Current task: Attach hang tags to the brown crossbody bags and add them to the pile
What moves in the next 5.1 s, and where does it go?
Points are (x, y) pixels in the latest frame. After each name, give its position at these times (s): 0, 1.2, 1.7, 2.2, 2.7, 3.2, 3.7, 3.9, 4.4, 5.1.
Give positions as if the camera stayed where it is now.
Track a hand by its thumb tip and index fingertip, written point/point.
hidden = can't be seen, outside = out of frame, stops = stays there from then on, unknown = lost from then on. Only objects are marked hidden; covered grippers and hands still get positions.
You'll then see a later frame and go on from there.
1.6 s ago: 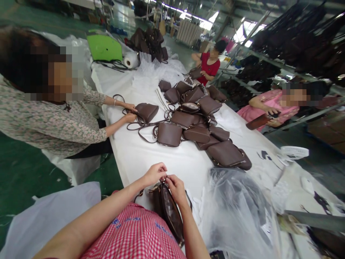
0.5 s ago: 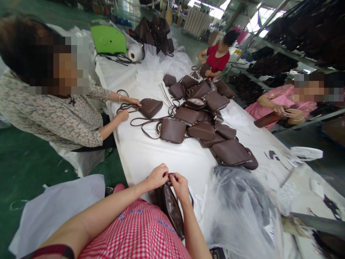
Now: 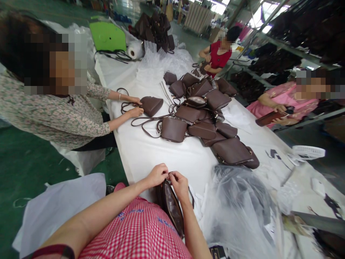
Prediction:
black hang tag: hidden hidden hidden hidden hidden (167, 188) (169, 180) (168, 178) (159, 178) (161, 176)
left hand: (166, 175)/(167, 178) (167, 174)/(169, 175) (166, 174)/(168, 175) (165, 174)/(166, 172) (165, 169)/(163, 167) (163, 168)/(162, 165) (163, 175)/(165, 168) (166, 174)/(166, 169) (164, 169)/(163, 152) (165, 167)/(165, 149)
right hand: (171, 174)/(167, 176) (171, 176)/(168, 179) (170, 175)/(168, 179) (169, 178)/(167, 178) (168, 195)/(163, 190) (169, 188)/(169, 192) (173, 182)/(175, 179) (171, 176)/(169, 175) (163, 173)/(162, 175) (164, 172)/(160, 172)

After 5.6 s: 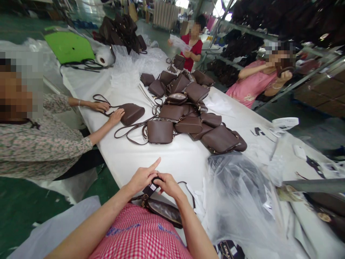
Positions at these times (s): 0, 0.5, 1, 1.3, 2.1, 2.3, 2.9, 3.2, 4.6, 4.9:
brown crossbody bag: (163, 209) (158, 204) (155, 206) (155, 206) (156, 205) (157, 206) (157, 205) (157, 205) (165, 196) (178, 206)
black hang tag: (151, 188) (152, 180) (147, 184) (146, 183) (145, 183) (145, 185) (146, 185) (148, 180) hidden hidden
left hand: (155, 176)/(161, 160) (155, 173)/(161, 162) (150, 178)/(162, 170) (150, 180)/(159, 165) (149, 181)/(159, 169) (149, 184)/(159, 173) (154, 182)/(155, 180) (153, 177)/(153, 175) (157, 184)/(158, 175) (159, 182)/(162, 171)
right hand: (154, 182)/(151, 183) (155, 179)/(155, 178) (153, 177)/(155, 171) (153, 178)/(150, 174) (153, 182)/(152, 178) (151, 184)/(154, 182) (154, 183)/(158, 186) (155, 186)/(159, 188) (172, 187)/(169, 184) (153, 217)/(161, 187)

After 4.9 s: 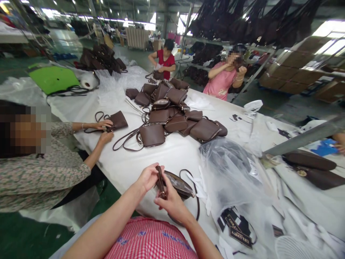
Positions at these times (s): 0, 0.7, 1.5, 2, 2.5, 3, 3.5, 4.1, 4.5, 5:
brown crossbody bag: (177, 186) (169, 199) (168, 193) (170, 193) (170, 188) (169, 181) (170, 177) (172, 177) (175, 177) (176, 177)
left hand: (159, 173)/(159, 164) (165, 156)/(162, 160) (168, 167)/(167, 165) (165, 150)/(167, 154) (162, 147)/(159, 151) (178, 176)/(180, 172) (181, 176)/(183, 171) (175, 175)/(175, 172) (175, 169)/(171, 168) (174, 164)/(170, 166)
right hand: (157, 198)/(160, 175) (207, 175)/(201, 171) (183, 163)/(185, 166) (175, 171)/(170, 170) (183, 171)/(183, 176) (188, 172)/(188, 175) (183, 169)/(182, 163) (185, 172)/(183, 165) (194, 167)/(191, 169) (204, 213)/(203, 215)

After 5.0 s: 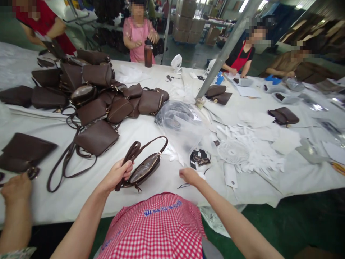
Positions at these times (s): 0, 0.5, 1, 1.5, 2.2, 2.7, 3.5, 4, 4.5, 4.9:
brown crossbody bag: (144, 170) (148, 168) (149, 167) (148, 168) (147, 169) (144, 192) (142, 179) (148, 177) stops
white paper strip: hidden (176, 158) (169, 153) (169, 168) (170, 166) (148, 171) (151, 163) (154, 166) (150, 169) (147, 159)
left hand: (134, 161)/(133, 165) (133, 161)/(131, 165) (132, 160)/(129, 166) (135, 160)/(133, 164) (145, 164)/(140, 168) (147, 170)/(151, 168) (138, 168)/(133, 171) (145, 170)/(146, 167) (150, 174)/(149, 170) (154, 175)/(151, 168)
right hand: (181, 173)/(181, 174) (179, 163)/(180, 159) (176, 156)/(171, 155) (171, 176)/(173, 177) (167, 168)/(169, 173) (149, 174)/(155, 180) (174, 156)/(173, 155) (150, 167)/(154, 172) (148, 165)/(149, 167) (149, 162)/(149, 164)

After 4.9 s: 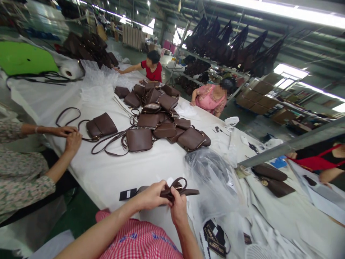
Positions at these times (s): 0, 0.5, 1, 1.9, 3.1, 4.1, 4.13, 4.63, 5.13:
brown crossbody bag: (164, 199) (156, 201) (154, 201) (164, 200) (164, 199) (167, 200) (167, 201) (163, 192) (166, 191)
white paper strip: (170, 183) (167, 183) (167, 191) (168, 195) (168, 194) (166, 194) (166, 195) (166, 183) (168, 175)
left hand: (169, 202)/(169, 193) (166, 179)/(164, 187) (165, 183)/(164, 190) (164, 187)/(168, 189) (164, 188)/(167, 191) (163, 189)/(166, 191) (164, 190)/(166, 191) (164, 189)/(165, 185) (163, 191)/(165, 192)
right hand: (171, 186)/(169, 187) (166, 184)/(163, 188) (164, 199)/(163, 187) (168, 191)/(167, 200) (168, 190)/(167, 196) (175, 178)/(173, 182) (175, 178)/(173, 181) (175, 175)/(177, 170) (168, 180)/(171, 182)

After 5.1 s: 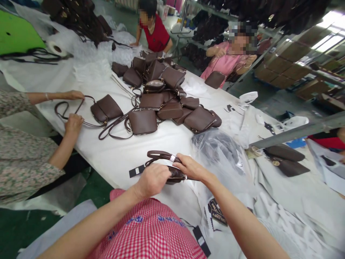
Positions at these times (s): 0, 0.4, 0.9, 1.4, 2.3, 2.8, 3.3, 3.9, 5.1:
brown crossbody bag: (171, 174) (170, 172) (171, 172) (167, 175) (165, 172) (167, 174) (172, 175) (168, 178) (163, 183)
white paper strip: (173, 158) (177, 158) (175, 161) (166, 168) hidden hidden hidden hidden hidden
left hand: (168, 174)/(170, 174) (166, 177)/(166, 180) (166, 176)/(167, 176) (168, 182)/(169, 185) (171, 189)/(169, 192) (166, 179)/(165, 181) (168, 172)/(170, 172) (163, 164)/(168, 167) (175, 195)/(176, 194)
right hand: (173, 163)/(176, 165) (175, 164)/(178, 167) (175, 164)/(175, 167) (167, 172)/(166, 174) unknown

